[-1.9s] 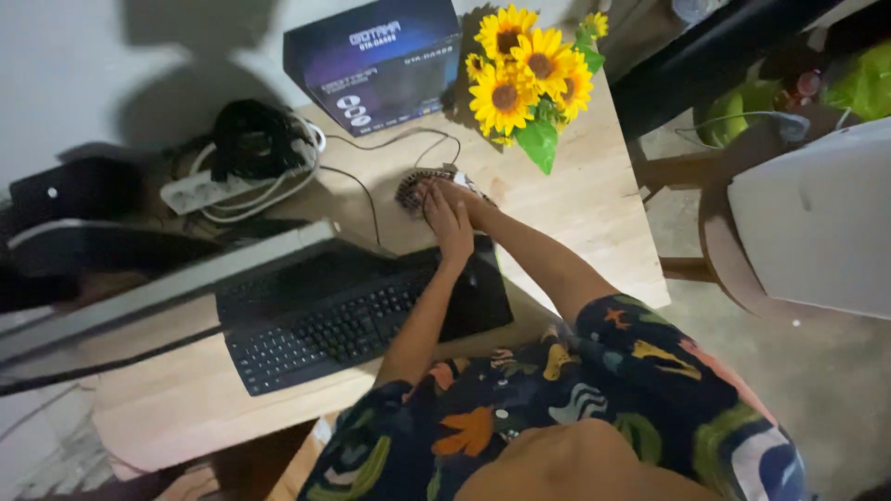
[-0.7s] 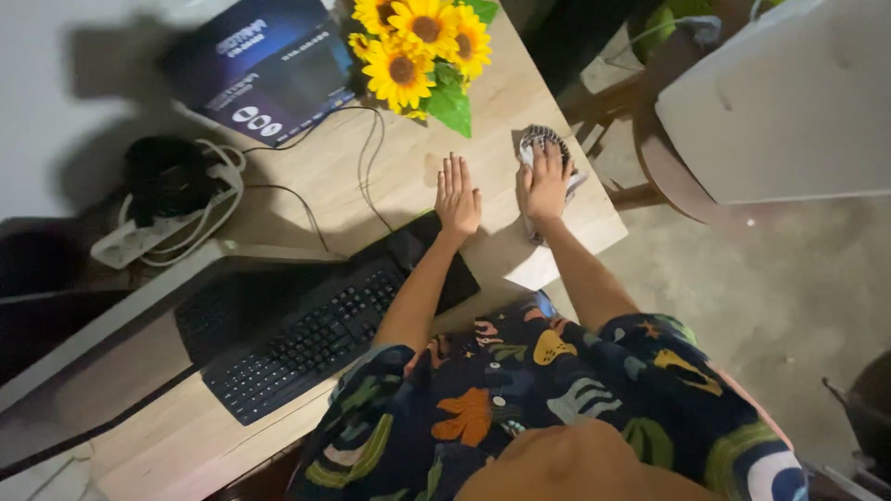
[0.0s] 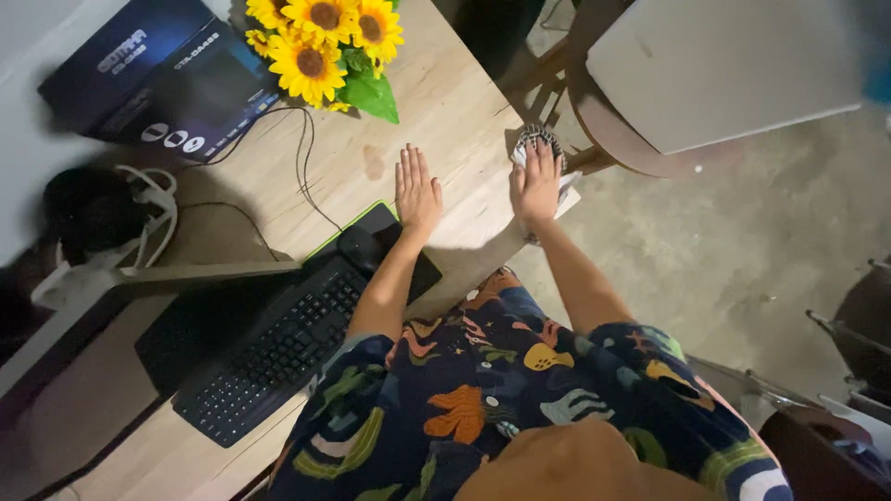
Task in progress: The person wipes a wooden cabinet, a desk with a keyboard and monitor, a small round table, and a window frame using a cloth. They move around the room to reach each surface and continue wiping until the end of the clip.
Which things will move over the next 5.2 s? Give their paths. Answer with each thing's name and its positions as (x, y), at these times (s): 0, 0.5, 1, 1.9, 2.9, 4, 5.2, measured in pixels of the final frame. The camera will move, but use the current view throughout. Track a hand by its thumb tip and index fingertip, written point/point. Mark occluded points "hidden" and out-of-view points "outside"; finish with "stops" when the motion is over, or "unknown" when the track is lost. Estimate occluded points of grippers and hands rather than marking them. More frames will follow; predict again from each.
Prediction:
black-and-white checkered cloth: (539, 156) (465, 170) (486, 174) (443, 21) (577, 179) (521, 244) (631, 133)
left hand: (437, 180)/(419, 150) (436, 182)/(421, 153) (438, 176)/(425, 147) (394, 124)/(406, 94) (443, 138)/(431, 103) (487, 218)/(483, 189) (620, 202)/(626, 169)
right hand: (515, 168)/(525, 145) (446, 188)/(443, 163) (467, 190)/(467, 166) (411, 52)/(408, 21) (551, 189)/(560, 164) (507, 261)/(503, 239) (621, 141)/(622, 124)

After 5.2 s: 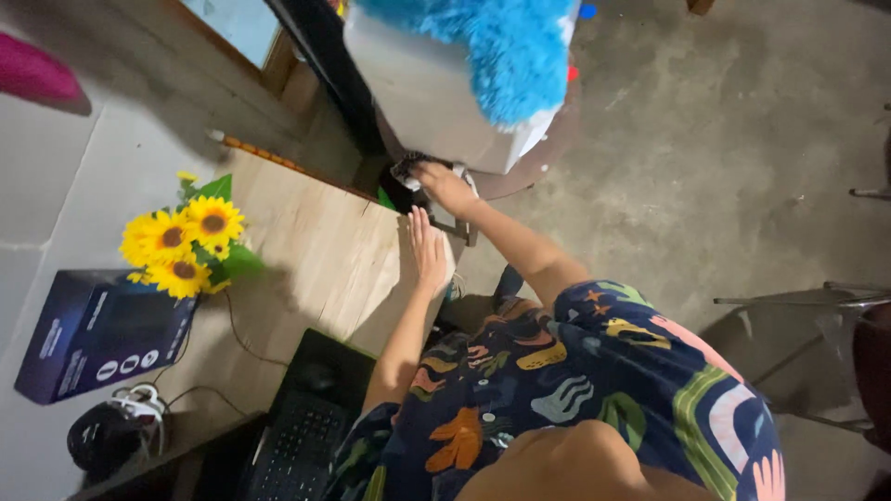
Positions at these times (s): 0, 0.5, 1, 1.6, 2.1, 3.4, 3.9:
black-and-white checkered cloth: (422, 173) (537, 175) (552, 126) (565, 81) (590, 27) (535, 0) outside
left hand: (439, 233)/(424, 206) (482, 200)/(467, 177) (512, 205)/(505, 176) (561, 150)/(549, 120) (583, 117)/(568, 84) (581, 41)/(548, 31) (571, 11)/outside
right hand: (418, 183)/(409, 171) (527, 183)/(514, 179) (536, 133)/(526, 122) (551, 97)/(537, 93) (568, 51)/(552, 51) (544, 0)/(540, 13) outside

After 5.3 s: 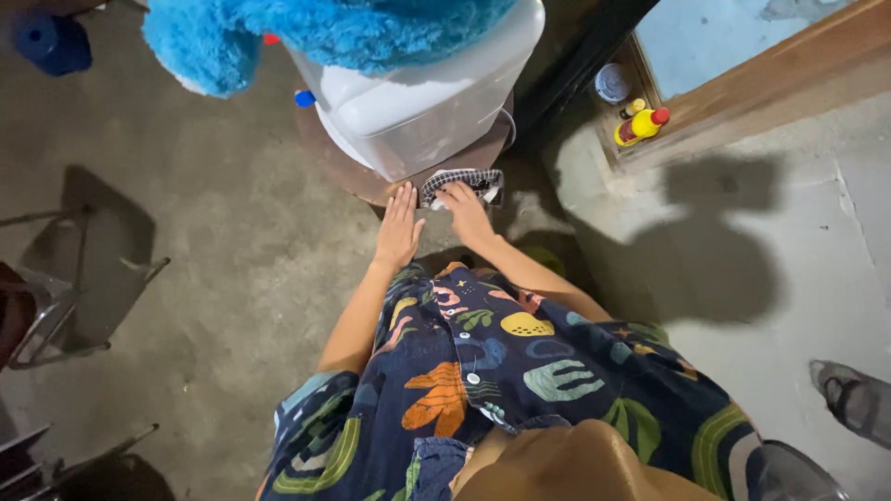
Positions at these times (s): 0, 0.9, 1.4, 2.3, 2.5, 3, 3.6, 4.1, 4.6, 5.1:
black-and-white checkered cloth: (459, 185) (504, 154) (469, 184) (514, 145) (477, 174) (501, 147) (499, 149) (495, 154) (482, 162) (507, 155)
left hand: (426, 219)/(416, 187) (428, 216)/(421, 185) (428, 216)/(420, 186) (436, 215)/(430, 184) (434, 214)/(429, 184) (433, 212)/(430, 183) (432, 213)/(428, 183) (438, 209)/(434, 180) (452, 206)/(451, 180) (474, 194)/(476, 170)
right hand: (457, 200)/(438, 189) (499, 169)/(485, 155) (470, 198)/(454, 181) (503, 160)/(490, 140) (465, 192)/(456, 175) (491, 161)/(478, 148) (493, 162)/(477, 148) (479, 171)/(474, 155) (474, 179)/(464, 166) (499, 173)/(488, 156)

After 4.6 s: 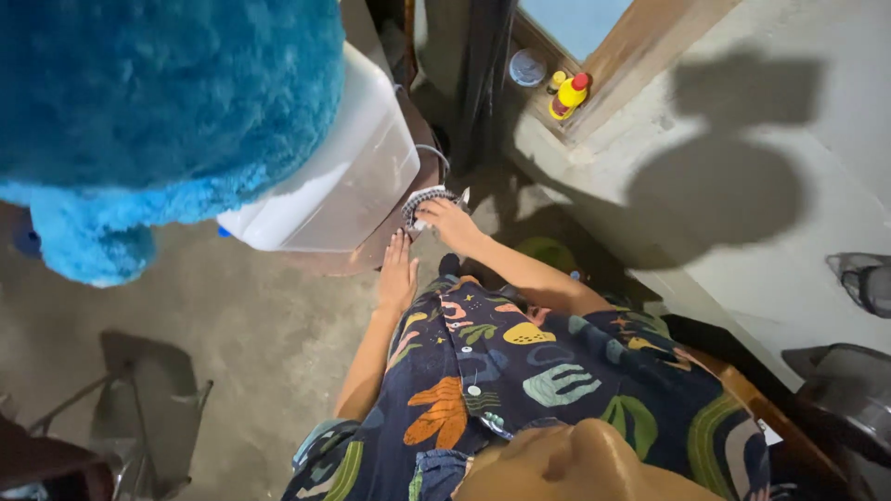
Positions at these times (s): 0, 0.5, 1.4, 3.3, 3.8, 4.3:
black-and-white checkered cloth: (432, 206) (449, 192) outside hidden outside outside
left hand: (419, 258)/(409, 234) (433, 239)/(428, 216) (574, 127)/(586, 88) outside outside outside
right hand: (431, 224)/(417, 216) (448, 210)/(432, 200) outside outside outside outside

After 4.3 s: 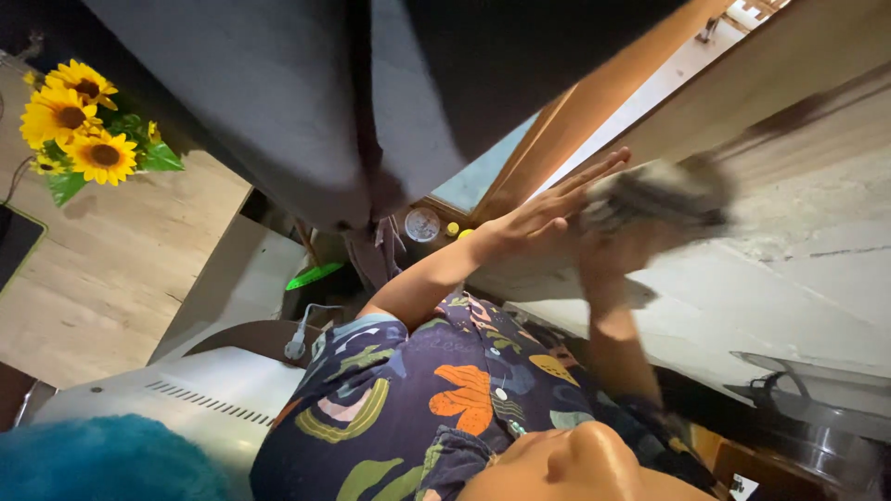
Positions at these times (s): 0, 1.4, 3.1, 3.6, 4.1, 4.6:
black-and-white checkered cloth: (654, 198) (555, 217) (503, 259) (496, 274) (567, 234) (720, 151)
left hand: (565, 223)/(620, 171) (509, 203)/(567, 191) (474, 244)/(482, 239) (488, 247)/(505, 235) (496, 222)/(533, 207) (517, 213)/(561, 168)
right hand: (612, 203)/(648, 195) (549, 237)/(546, 219) (481, 267)/(483, 255) (476, 277)/(473, 265) (545, 242)/(543, 233) (663, 144)/(677, 100)

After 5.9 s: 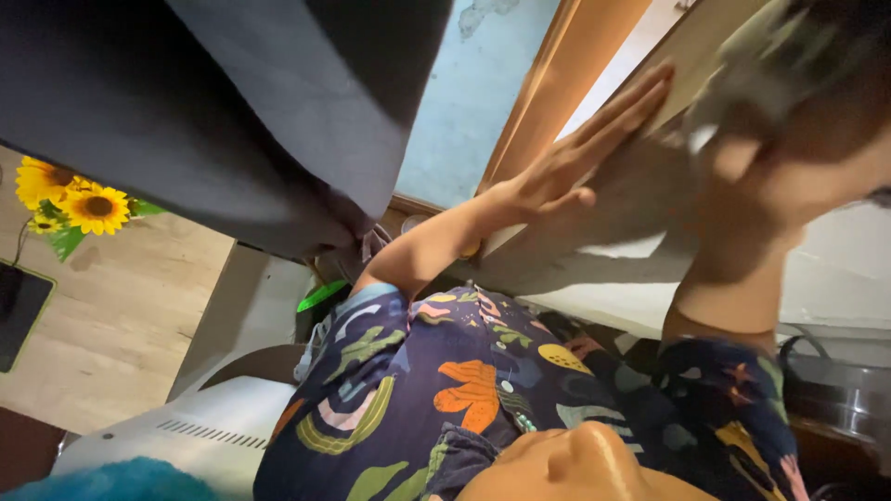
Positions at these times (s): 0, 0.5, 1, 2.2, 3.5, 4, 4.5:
black-and-white checkered cloth: (787, 77) (664, 141) (605, 140) (502, 262) (466, 270) (460, 194) (448, 151)
left hand: (587, 203)/(661, 92) (541, 230)/(576, 161) (490, 227)/(534, 176) (459, 230)/(491, 227) (481, 211)/(500, 202) (536, 156)/(568, 127) (534, 104)/(554, 86)
right hand: (785, 75)/(783, 62) (628, 171)/(636, 172) (548, 177)/(574, 141) (486, 243)/(477, 240) (459, 263)/(449, 249) (453, 183)/(444, 167) (470, 141)/(460, 160)

